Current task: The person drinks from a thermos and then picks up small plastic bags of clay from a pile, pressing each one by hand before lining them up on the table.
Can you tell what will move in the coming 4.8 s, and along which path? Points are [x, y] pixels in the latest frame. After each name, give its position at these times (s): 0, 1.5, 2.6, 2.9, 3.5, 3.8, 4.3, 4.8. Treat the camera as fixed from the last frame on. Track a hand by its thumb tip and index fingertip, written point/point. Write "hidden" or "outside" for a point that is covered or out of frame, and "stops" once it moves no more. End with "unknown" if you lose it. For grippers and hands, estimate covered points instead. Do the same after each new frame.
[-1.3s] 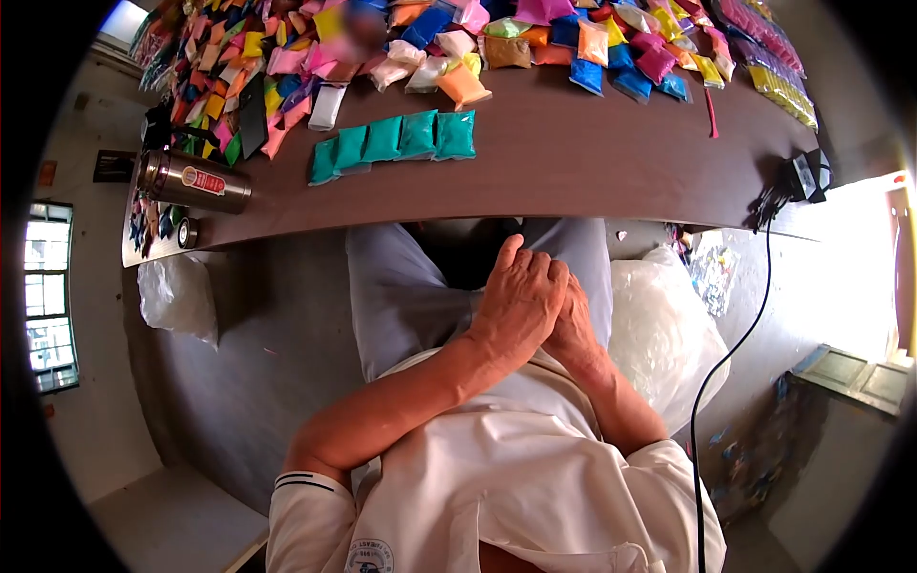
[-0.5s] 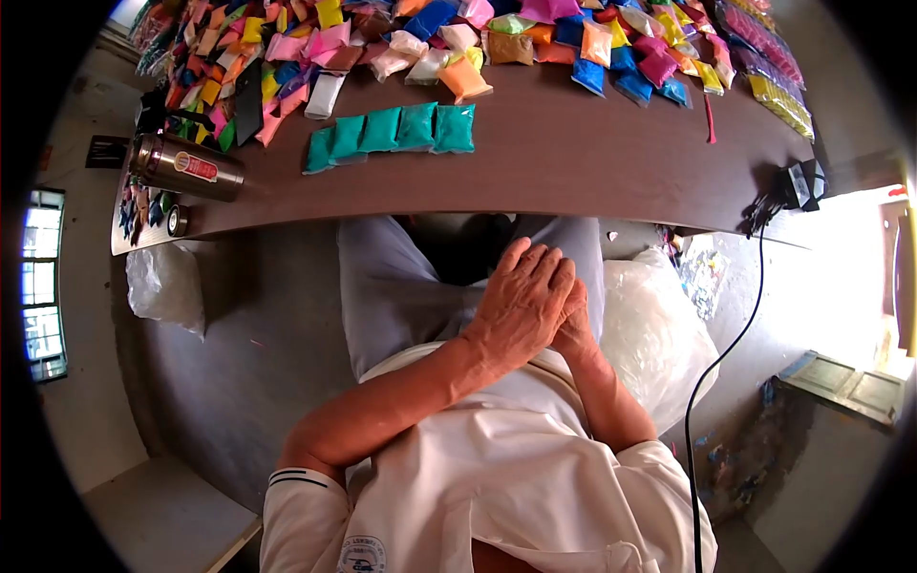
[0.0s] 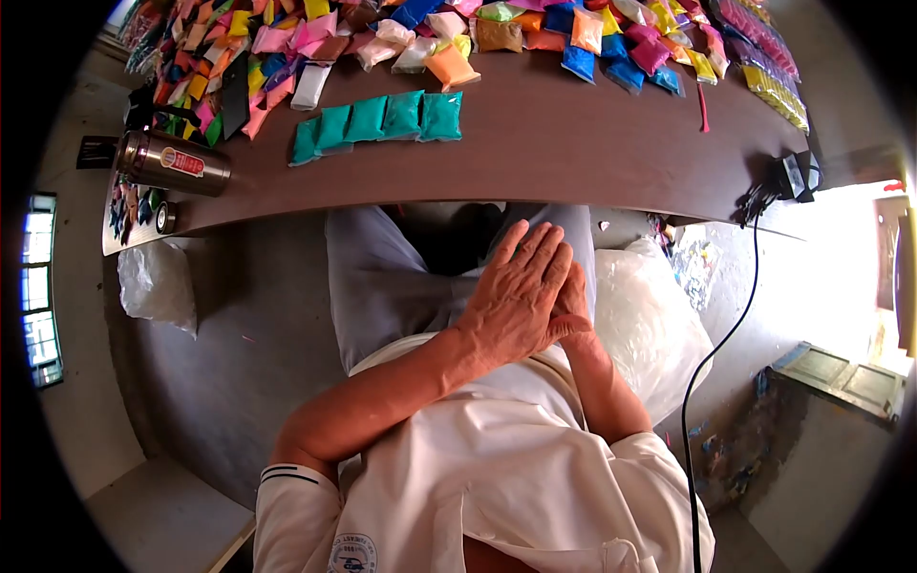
teal clay bag: hidden [532, 268] [509, 279] [495, 287] hidden hidden hidden hidden
left hand: [584, 323]/[566, 245] [558, 304]/[530, 310] [484, 287]/[469, 288] [479, 278]/[465, 280] [476, 299]/[482, 289] stops
right hand: [516, 277]/[527, 260] [536, 281]/[537, 258] [517, 292]/[522, 280] [504, 301]/[511, 290] [506, 307]/[511, 299] stops

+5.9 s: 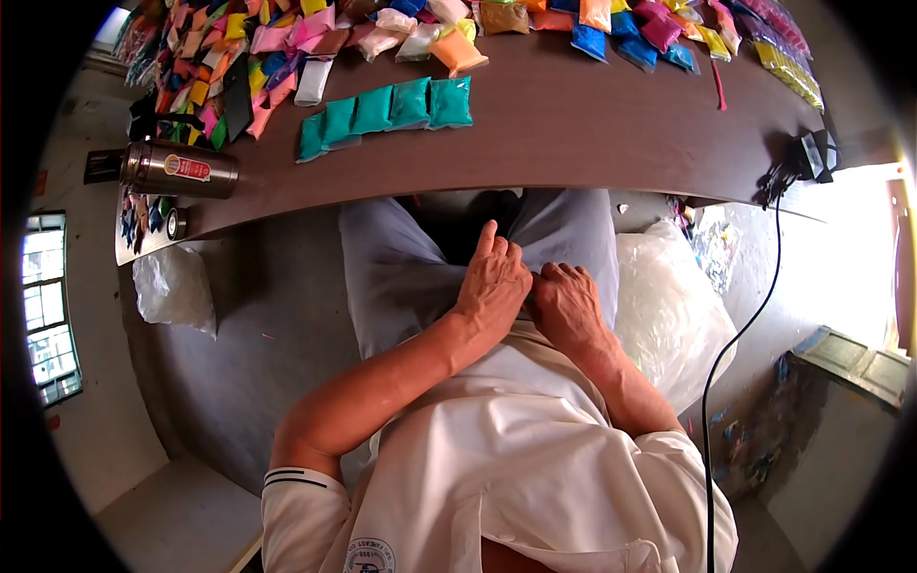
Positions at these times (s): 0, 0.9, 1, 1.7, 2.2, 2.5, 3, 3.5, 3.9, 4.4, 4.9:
teal clay bag: hidden hidden hidden [500, 275] [492, 267] [549, 152] [496, 100] stops
left hand: [508, 281]/[507, 274] [503, 290]/[509, 282] [502, 290]/[508, 283] [498, 297]/[483, 299] [496, 299]/[485, 298] [503, 296]/[484, 302] [479, 287]/[468, 290] [420, 210]/[412, 209] [433, 144]/[425, 159] [418, 134]/[417, 157] [409, 142]/[411, 161]
right hand: [534, 300]/[536, 294] [533, 301]/[535, 295] [533, 301]/[536, 294] [531, 291]/[530, 277] [499, 283]/[503, 254] [544, 159]/[556, 132] [499, 87]/[512, 64] [501, 89]/[508, 67] [490, 84]/[492, 72] [522, 49]/[522, 39] outside

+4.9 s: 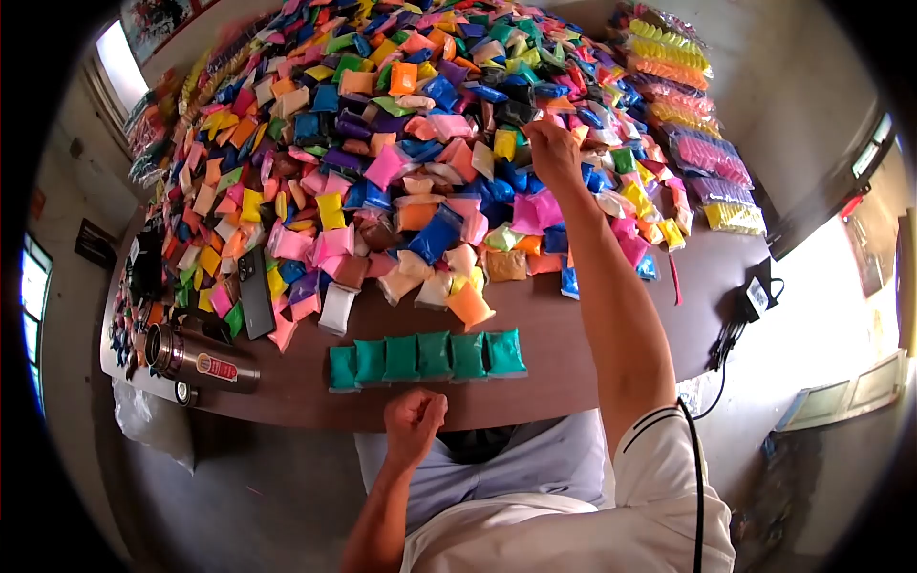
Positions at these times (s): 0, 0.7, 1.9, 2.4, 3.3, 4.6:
teal clay bag: hidden [533, 117] [451, 397] [453, 395] [455, 398] [448, 400]
left hand: [442, 398]/[442, 410] [442, 398]/[443, 408] [449, 410]/[452, 394] [442, 407]/[447, 392] [442, 402]/[448, 409] [442, 402]/[433, 411]
right hand: [535, 130]/[530, 127] [528, 123]/[535, 114] [457, 400]/[452, 388] [451, 399]/[448, 396] [458, 410]/[455, 381] [442, 418]/[450, 403]

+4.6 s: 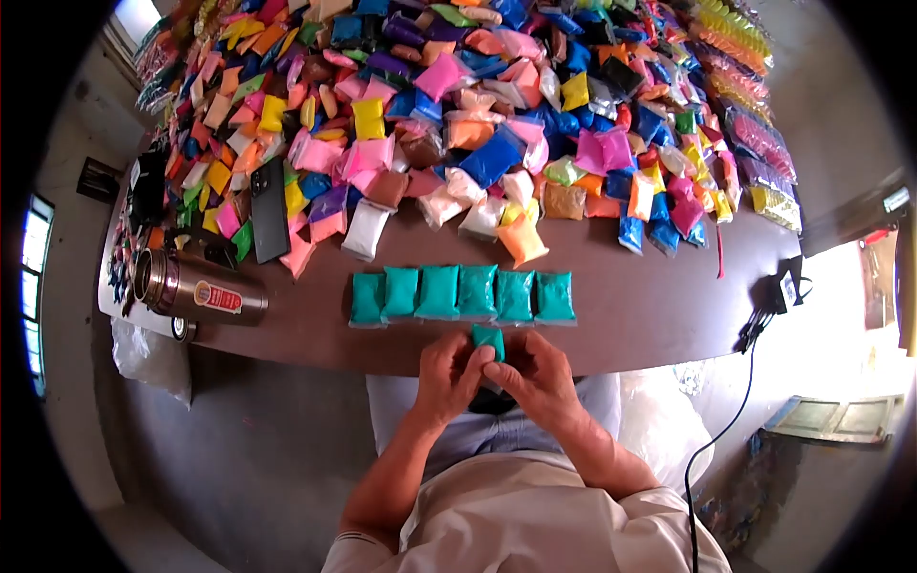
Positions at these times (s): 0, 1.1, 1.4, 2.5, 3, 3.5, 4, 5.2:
teal clay bag: [489, 345] [587, 299] [589, 297] [590, 297] [590, 297] [592, 298] [582, 303] [582, 303]
left hand: [488, 349]/[473, 357] [500, 347]/[489, 357] [500, 349]/[489, 359] [504, 357]/[494, 356] [503, 360]/[497, 359] [510, 355]/[494, 367] [578, 374]/[554, 374] [562, 363]/[551, 360]
right hand: [488, 367]/[496, 349] [597, 297]/[609, 282] [585, 303]/[593, 283] [392, 357]/[427, 313] [514, 346]/[540, 307] [575, 320]/[592, 291] [598, 312]/[606, 299] [482, 190]/[480, 162]

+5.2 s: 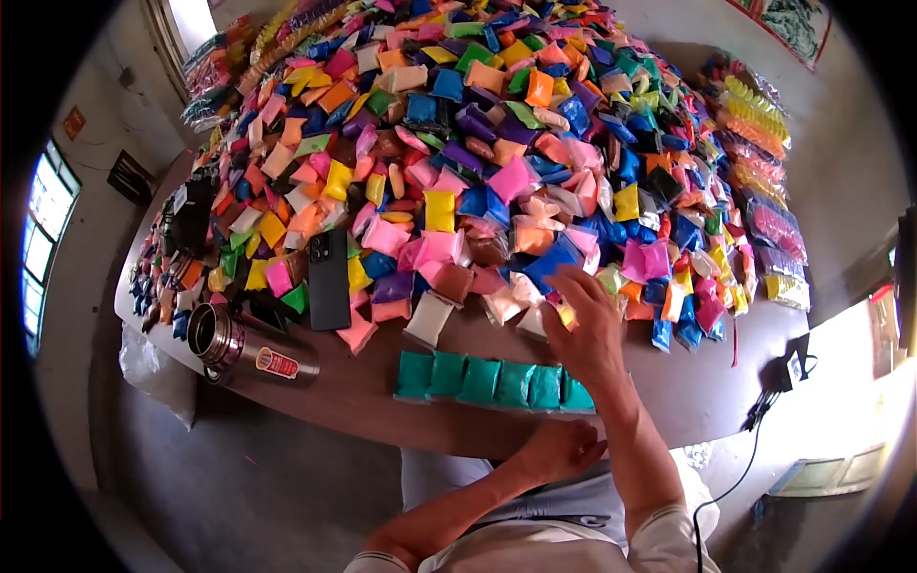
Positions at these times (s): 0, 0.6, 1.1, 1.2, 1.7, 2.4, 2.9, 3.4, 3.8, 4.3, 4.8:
right hand: [554, 305]/[556, 280] [487, 158]/[470, 140] [544, 138]/[534, 115] [557, 136]/[549, 119] [598, 293]/[618, 239] [523, 231]/[526, 197] [574, 346]/[591, 296] [579, 306]/[596, 272] [639, 275]/[677, 246] [642, 255]/[645, 245] [684, 266]/[684, 247]

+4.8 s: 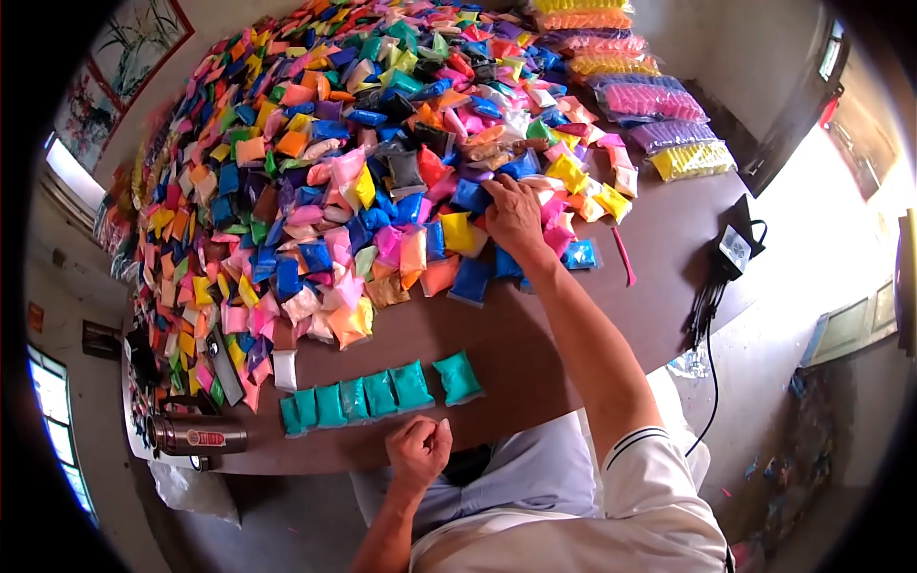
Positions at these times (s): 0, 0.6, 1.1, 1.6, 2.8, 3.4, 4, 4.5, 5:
teal clay bag: hidden hidden hidden hidden hidden [411, 88] [475, 108] [495, 406] [454, 500]
left hand: [445, 422]/[435, 436] [444, 421]/[434, 438] [445, 420]/[435, 436] [444, 420]/[435, 435] [448, 421]/[439, 437] [448, 422]/[438, 435] [448, 421]/[437, 437] [442, 448]/[435, 458] [430, 497]/[450, 506]
right hand: [497, 207]/[488, 187] [526, 184]/[519, 179] [402, 185]/[408, 145] [466, 196]/[465, 174] [434, 169]/[441, 164] [408, 97]/[415, 76] [474, 102]/[468, 105] [490, 415]/[481, 388] [478, 505]/[441, 492]

